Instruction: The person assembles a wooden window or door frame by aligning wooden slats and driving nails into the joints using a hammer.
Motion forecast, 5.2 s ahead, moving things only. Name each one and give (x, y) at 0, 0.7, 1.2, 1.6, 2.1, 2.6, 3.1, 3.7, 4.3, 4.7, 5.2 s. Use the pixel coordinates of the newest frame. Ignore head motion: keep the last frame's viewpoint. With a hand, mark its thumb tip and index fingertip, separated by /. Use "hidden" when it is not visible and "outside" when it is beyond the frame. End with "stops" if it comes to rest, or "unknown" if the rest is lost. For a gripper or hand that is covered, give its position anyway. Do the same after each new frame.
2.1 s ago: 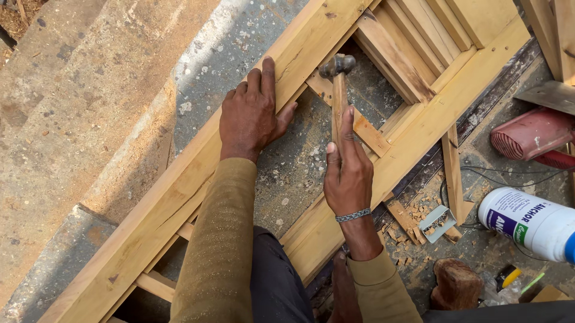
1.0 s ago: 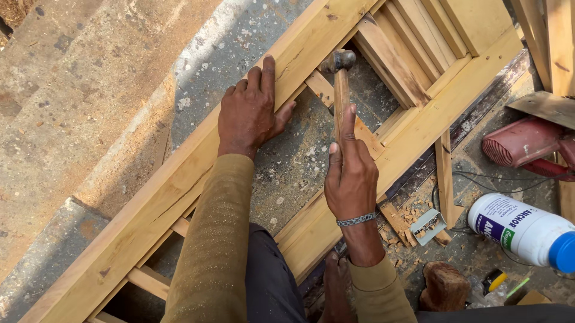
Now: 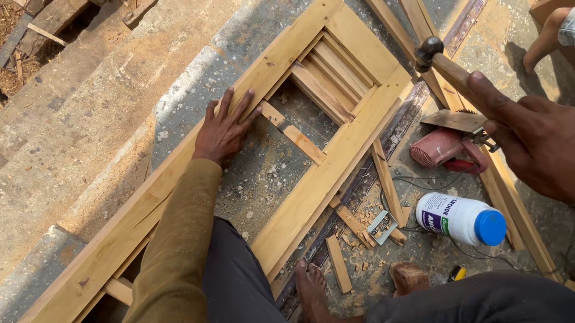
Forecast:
ball-peen hammer with wooden handle: (456, 75) (410, 192) (405, 194) (408, 187) (407, 174) hidden hidden (400, 188) (396, 186) (394, 190) (416, 195)
small metal nail: hidden hidden hidden hidden hidden hidden hidden (381, 160) (383, 150) (388, 142) hidden
left hand: (244, 127)/(261, 103) (345, 194)/(353, 188) (359, 183)/(359, 183) (371, 187)/(367, 182) (379, 181)/(372, 178) (366, 169)/(361, 166) (361, 161)/(357, 156) (384, 163)/(384, 158) (382, 151)/(385, 146) (389, 143)/(389, 140) (373, 179)/(374, 176)
right hand: (493, 124)/(480, 75) (402, 214)/(417, 196) (397, 215)/(411, 198) (376, 178)/(386, 170) (360, 164)/(369, 161) unknown

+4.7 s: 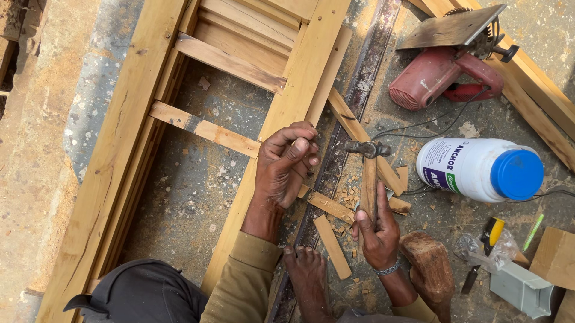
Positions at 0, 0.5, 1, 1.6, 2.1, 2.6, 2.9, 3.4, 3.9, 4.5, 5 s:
ball-peen hammer with wooden handle: (368, 181) (401, 182) (408, 185) (398, 188) (358, 199) (306, 214) (262, 211) (254, 205) (249, 209) (258, 190) (307, 182)
small metal nail: (304, 141) hidden hidden hidden hidden hidden hidden hidden hidden hidden (251, 173)
left hand: (303, 142)/(306, 136) (339, 172)/(340, 168) (343, 165)/(347, 165) (320, 169)/(321, 160) (238, 158)/(235, 152) (231, 154)/(231, 151) (229, 152)/(226, 147) (219, 151)/(218, 148) (219, 151)/(219, 148) (219, 151)/(219, 148) (233, 171)/(229, 163)
right hand: (361, 212)/(380, 183) (388, 212)/(412, 183) (396, 215)/(421, 188) (385, 218)/(409, 189) (351, 233)/(368, 200) (316, 244)/(310, 213) (298, 229)/(260, 222) (292, 221)/(251, 217) (281, 232)/(252, 218) (284, 220)/(268, 191) (311, 222)/(320, 189)

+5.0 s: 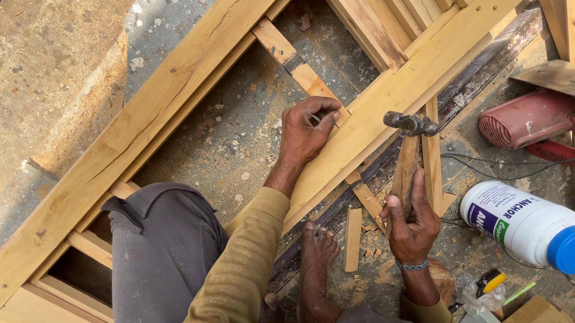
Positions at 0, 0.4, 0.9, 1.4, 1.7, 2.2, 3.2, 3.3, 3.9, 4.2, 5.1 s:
ball-peen hammer with wooden handle: (408, 160) (400, 161) (397, 163) (395, 164) (375, 152) (382, 146) (376, 151) (376, 150) (397, 151) (385, 138) (383, 138)
small metal nail: (335, 125) (345, 112) (346, 112) (348, 113) (344, 115) (345, 110) (339, 114) stops
left hand: (337, 114)/(338, 104) (341, 116)/(340, 96) (344, 119)/(343, 104) (346, 120)/(342, 110) (346, 121)/(348, 99) (343, 120)/(348, 93) (336, 74)/(337, 64) (344, 72)/(330, 78) (338, 80)/(313, 94) stops
right hand: (392, 197)/(418, 171) (388, 198)/(412, 172) (387, 200)/(409, 174) (386, 201)/(407, 174) (375, 190)/(391, 159) (383, 188)/(393, 156) (379, 190)/(391, 157) (382, 190)/(393, 156) (388, 190)/(404, 168) (382, 179)/(389, 176) (385, 174)/(390, 176)

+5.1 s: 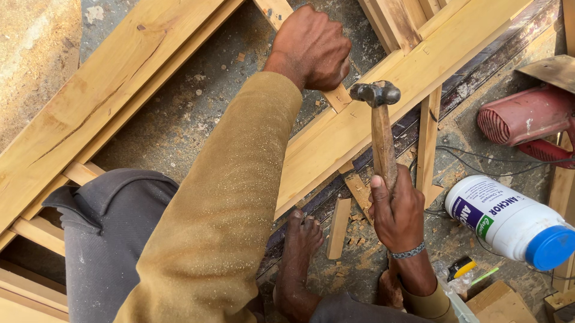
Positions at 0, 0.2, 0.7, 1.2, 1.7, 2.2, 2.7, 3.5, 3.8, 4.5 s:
ball-peen hammer with wooden handle: (382, 136) (381, 143) (379, 139) (416, 142) (407, 154) (403, 145) (379, 135) (367, 135) (362, 144) (404, 156)
left hand: (339, 57)/(310, 70) (341, 57)/(311, 69) (344, 58)/(310, 66) (344, 56)/(310, 65) (345, 55)/(313, 63) (347, 54)/(313, 63) (350, 43)/(321, 62) (348, 42)/(323, 62) (350, 39)/(325, 60) (350, 35)/(341, 38)
right hand: (378, 178)/(380, 179) (374, 179)/(379, 175) (376, 177)/(379, 178) (388, 181)/(389, 177) (374, 179)/(375, 177) (380, 185)/(380, 186) (367, 182)/(367, 184) (353, 178)/(361, 181) (352, 179)/(361, 183) (368, 188)/(373, 186)

